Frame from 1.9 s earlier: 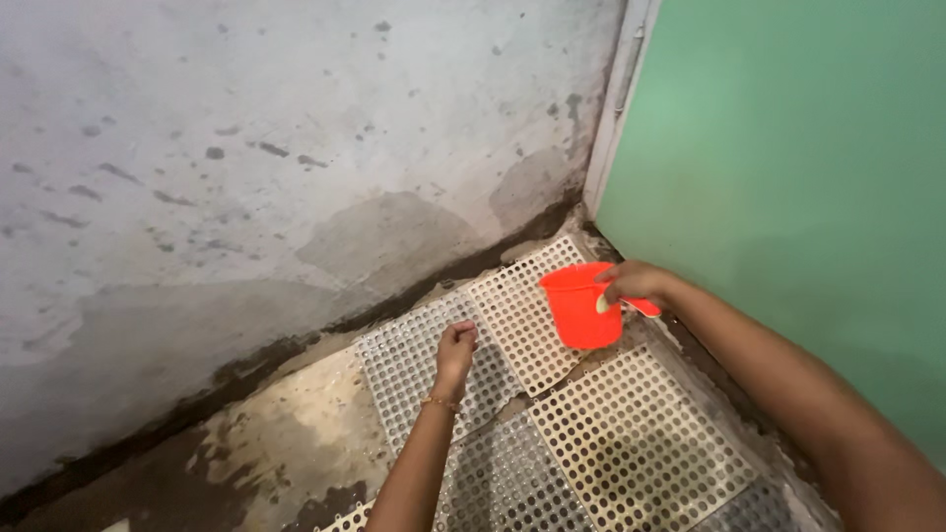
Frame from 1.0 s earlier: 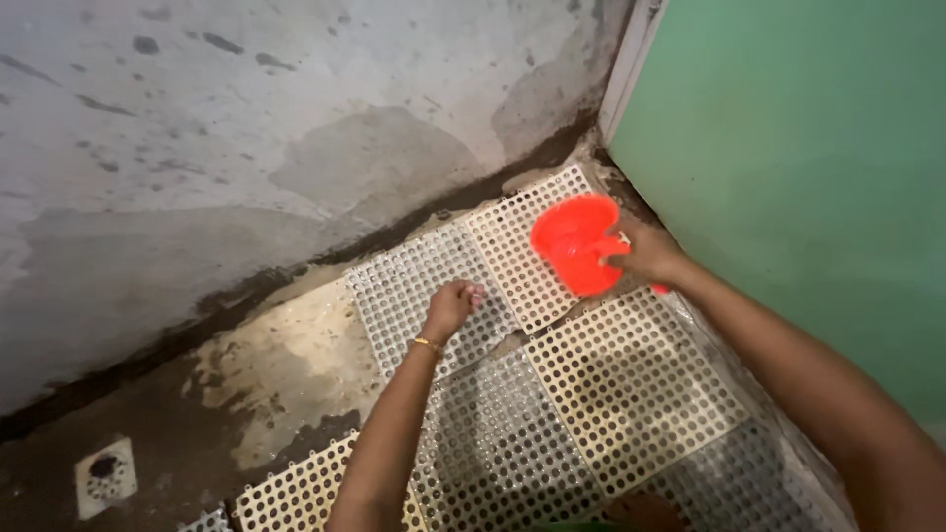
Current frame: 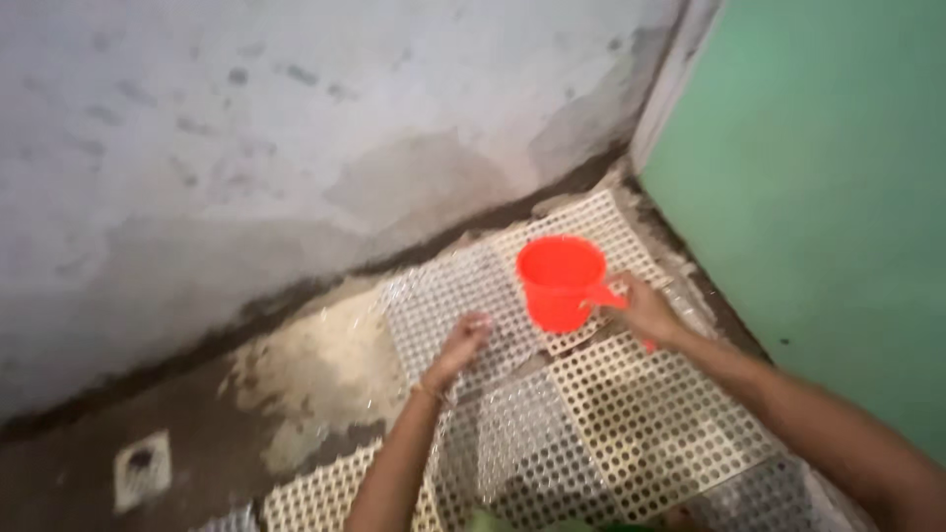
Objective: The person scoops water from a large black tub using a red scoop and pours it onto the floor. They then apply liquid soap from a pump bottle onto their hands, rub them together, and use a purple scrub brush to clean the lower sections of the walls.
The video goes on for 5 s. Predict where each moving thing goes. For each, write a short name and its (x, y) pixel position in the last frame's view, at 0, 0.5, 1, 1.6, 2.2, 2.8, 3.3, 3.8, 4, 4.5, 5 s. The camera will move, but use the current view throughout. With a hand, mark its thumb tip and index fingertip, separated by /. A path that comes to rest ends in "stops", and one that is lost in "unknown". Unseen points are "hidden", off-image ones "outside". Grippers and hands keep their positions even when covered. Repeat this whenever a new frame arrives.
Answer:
red plastic scoop: (562, 281) (719, 375) outside outside outside outside outside outside outside hidden hidden
left hand: (488, 322)/(485, 319) (690, 389)/(656, 353) outside/(833, 528) outside outside outside outside outside outside outside outside
right hand: (605, 308)/(612, 286) (738, 469)/(762, 437) outside outside outside unknown

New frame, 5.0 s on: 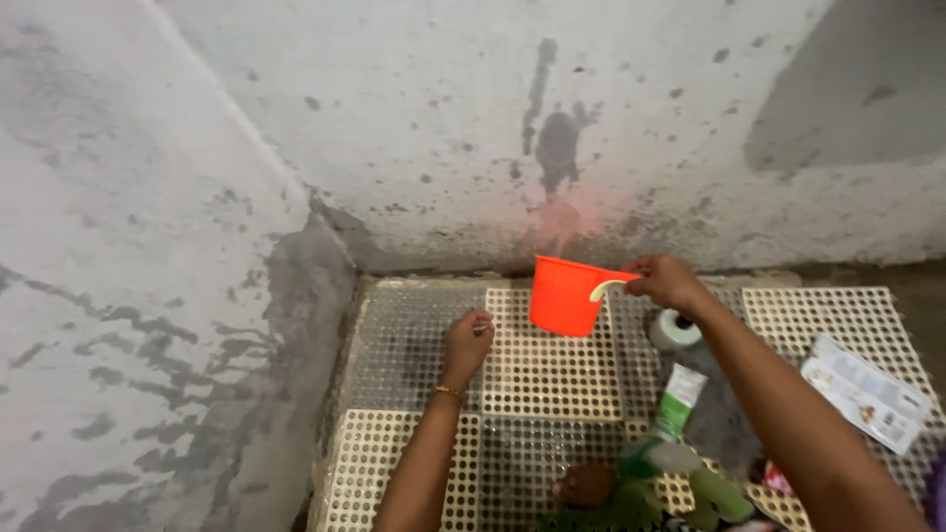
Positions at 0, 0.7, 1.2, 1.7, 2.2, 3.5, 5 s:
red plastic scoop: (568, 296) (697, 308) (717, 269) (646, 320) (611, 354) (584, 341) (584, 341)
white soap bottle with black pump: (676, 328) (676, 328) (676, 328) (676, 328) (676, 328) (636, 260) (543, 289)
left hand: (491, 325)/(489, 318) (601, 319)/(600, 307) (631, 322)/(629, 312) (629, 345)/(597, 317) (585, 376)/(562, 357) (657, 264)/(602, 244) (527, 279)/(548, 278)
right hand: (627, 291)/(625, 274) (752, 346)/(751, 311) (749, 271)/(749, 251) (695, 379)/(698, 347) (669, 401)/(665, 373) (667, 222)/(692, 201) (561, 255)/(581, 234)

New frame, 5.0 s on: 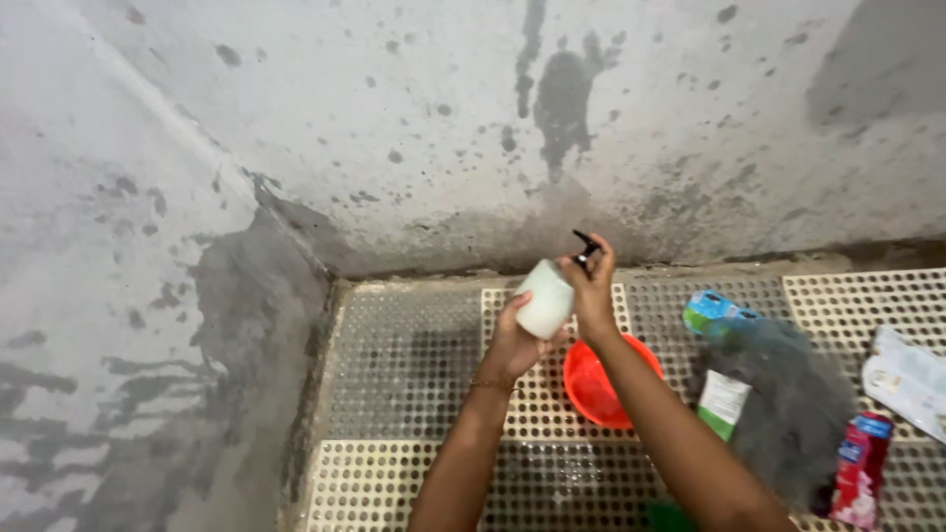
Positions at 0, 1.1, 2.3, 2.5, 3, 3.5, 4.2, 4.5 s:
white soap bottle with black pump: (545, 297) outside (244, 425) (255, 379) (379, 409) (432, 469) outside outside
left hand: (526, 292)/(551, 288) outside/(246, 519) (236, 435)/(258, 386) (243, 383)/(261, 342) (351, 407)/(383, 380) (390, 478)/(452, 444) outside outside
right hand: (566, 260)/(590, 234) (219, 488)/(209, 444) (208, 374)/(203, 350) (223, 326)/(223, 308) (376, 352)/(372, 330) (430, 396)/(424, 358) outside outside

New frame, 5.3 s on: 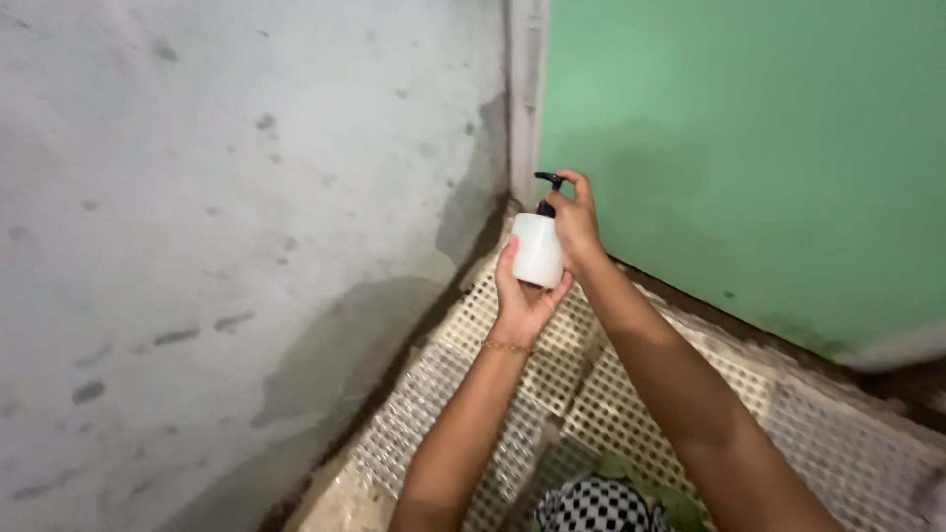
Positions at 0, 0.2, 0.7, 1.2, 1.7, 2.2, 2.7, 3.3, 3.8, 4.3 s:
white soap bottle with black pump: (538, 247) (519, 210) (498, 204) (471, 251) (424, 322) (562, 366) (617, 402) (530, 322) (529, 334) (531, 341)
left hand: (509, 241)/(536, 239) (484, 202)/(516, 195) (463, 200)/(494, 187) (432, 247)/(466, 231) (389, 320)/(429, 309) (530, 351)/(566, 351) (626, 443)/(620, 386) (532, 343)/(517, 308) (487, 301)/(515, 293) (492, 311)/(507, 289)
right hand: (547, 197)/(555, 175) (527, 155)/(533, 138) (504, 147)/(510, 131) (472, 192)/(480, 177) (425, 283)/(433, 267) (569, 350)/(576, 335) (622, 366)/(636, 376) (539, 326)/(542, 321) (547, 314)/(545, 326) (547, 325)/(547, 337)

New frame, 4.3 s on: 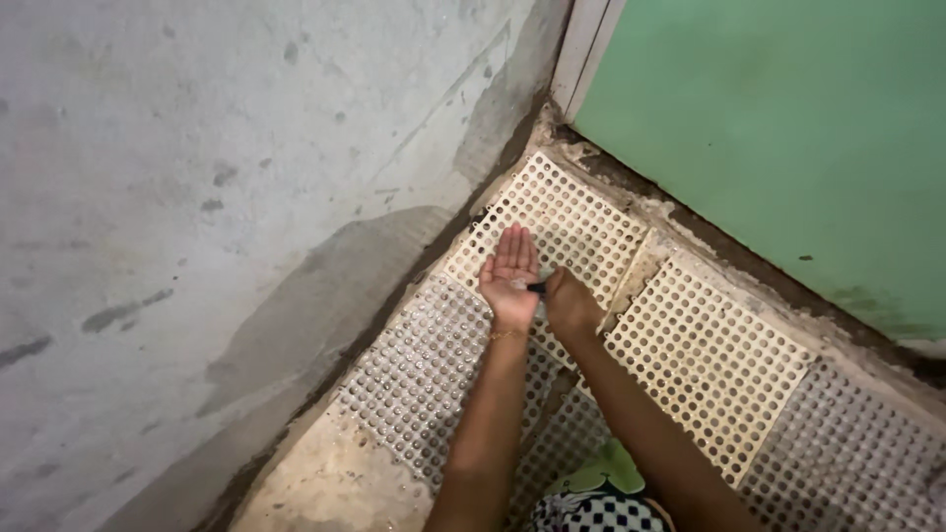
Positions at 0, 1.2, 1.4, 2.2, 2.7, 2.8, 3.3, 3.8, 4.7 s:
red plastic scoop: hidden hidden outside outside outside outside outside (833, 490) hidden
white soap bottle with black pump: (542, 293) (848, 499) outside outside outside outside outside hidden hidden
left hand: (490, 255)/(508, 228) (658, 337)/(705, 326) (767, 377)/(820, 390) outside outside outside (858, 333)/(909, 367) (592, 329)/(643, 314) outside
right hand: (558, 268)/(556, 278) (817, 487)/(826, 484) outside outside outside outside outside (820, 524)/(810, 512) outside

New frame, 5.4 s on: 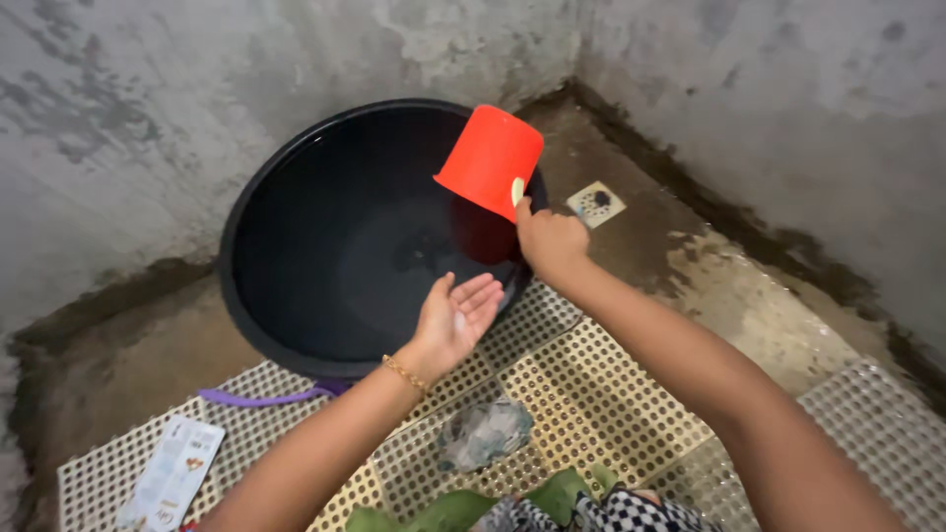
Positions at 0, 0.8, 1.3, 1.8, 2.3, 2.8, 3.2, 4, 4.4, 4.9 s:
red plastic scoop: (491, 161) (642, 218) (672, 311) (740, 314) stops
left hand: (450, 273)/(489, 277) (477, 297)/(493, 292) (547, 277)/(601, 268) (561, 291)/(609, 285) (651, 216)/(671, 228) (649, 227)/(660, 188) (653, 206)/(690, 208) (621, 281)/(634, 282) (609, 348)/(603, 317) (618, 307)/(621, 297)
right hand: (533, 226)/(529, 202) (649, 358)/(637, 323) (661, 423)/(659, 422) (660, 327)/(641, 321) (660, 229)/(646, 221) (684, 194)/(666, 178) (681, 224)/(677, 201) (656, 332)/(653, 311) (649, 363)/(644, 355) (666, 347)/(659, 344)

